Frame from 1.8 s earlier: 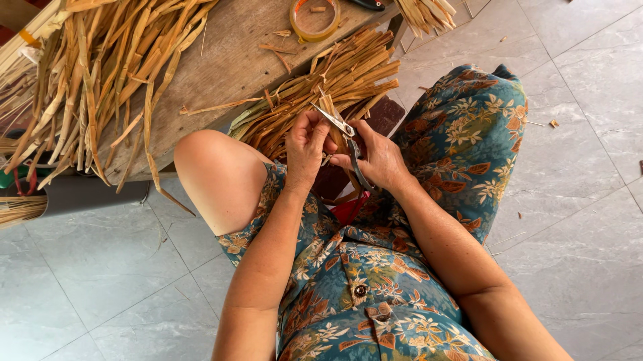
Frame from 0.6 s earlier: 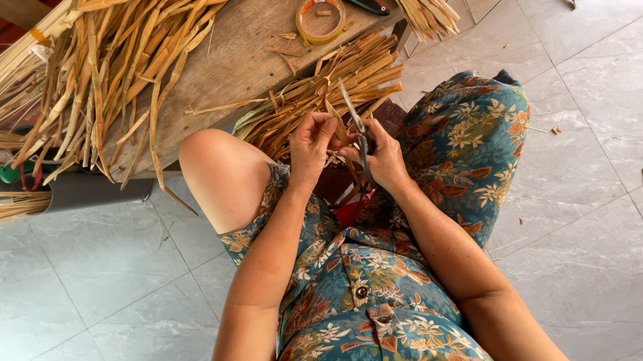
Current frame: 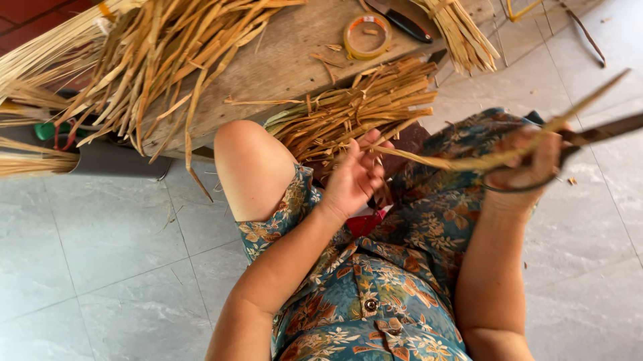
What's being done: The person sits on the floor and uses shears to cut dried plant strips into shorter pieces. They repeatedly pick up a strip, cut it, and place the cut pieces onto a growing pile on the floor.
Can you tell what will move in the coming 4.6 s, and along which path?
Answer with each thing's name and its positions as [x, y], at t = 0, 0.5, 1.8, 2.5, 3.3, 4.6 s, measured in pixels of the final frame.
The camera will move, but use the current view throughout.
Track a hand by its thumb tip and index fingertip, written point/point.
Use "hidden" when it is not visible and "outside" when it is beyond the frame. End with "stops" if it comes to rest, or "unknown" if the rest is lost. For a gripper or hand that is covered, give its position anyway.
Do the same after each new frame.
large metal shears: [575, 141] [478, 130] [397, 144] [377, 154] [375, 155] [447, 143]
long dried plant strip: [472, 163] [361, 233] [314, 155] [330, 159] [277, 125] hidden
left hand: [350, 140]/[377, 135] [327, 126]/[335, 116] [336, 133]/[335, 126] [316, 128]/[331, 128] [360, 162]/[360, 157] [361, 133]/[360, 131]
right hand: [557, 135]/[547, 135] [448, 126]/[458, 125] [378, 159]/[399, 133] [359, 176]/[367, 150] [364, 165]/[375, 145] [427, 143]/[431, 140]

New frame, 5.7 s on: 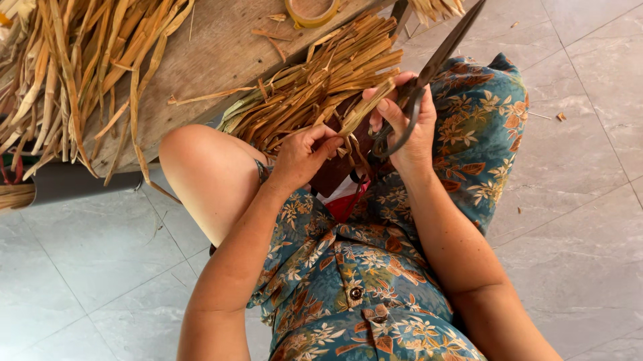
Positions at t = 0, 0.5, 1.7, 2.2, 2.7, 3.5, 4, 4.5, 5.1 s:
large metal shears: [419, 86] [383, 51] [318, 103] [305, 107] [304, 111] [365, 43] [529, 12] [363, 77] [339, 89]
long dried plant strip: [347, 128] [324, 115] [303, 135] [284, 118] [288, 113] [334, 101] [384, 92] [273, 138] [285, 142]
left hand: [340, 139]/[336, 141] [311, 112]/[308, 98] [291, 95]/[283, 94] [261, 88]/[263, 86] [268, 86]/[271, 86] [308, 116]/[322, 122] [234, 84]/[251, 67] [256, 84]/[259, 70] [284, 97]/[280, 86]
right hand: [383, 100]/[398, 83] [338, 81]/[350, 53] [297, 114]/[308, 96] [285, 142]/[305, 97] [281, 141]/[302, 99] [340, 66]/[350, 56] [502, 11]/[503, 8] [346, 100]/[362, 71] [323, 119]/[340, 79]

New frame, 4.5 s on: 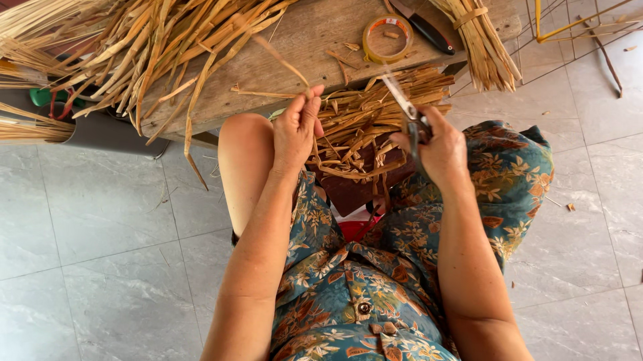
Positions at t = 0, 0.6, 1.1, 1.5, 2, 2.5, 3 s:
large metal shears: [413, 120] [389, 124] [399, 118] [357, 130] [381, 123] [476, 110] [504, 122]
long dried plant strip: [316, 150] [326, 157] [309, 133] [270, 117] [253, 122] hidden hidden
left hand: [318, 99]/[323, 88] [339, 117]/[337, 107] [288, 97]/[299, 89] [191, 97]/[193, 73] [318, 109]/[328, 106] unknown
right hand: [392, 136]/[413, 114] [368, 147]/[392, 116] [376, 136]/[390, 122] [353, 147]/[366, 136] [367, 134]/[387, 122] [450, 104]/[457, 104] [495, 112]/[490, 99]

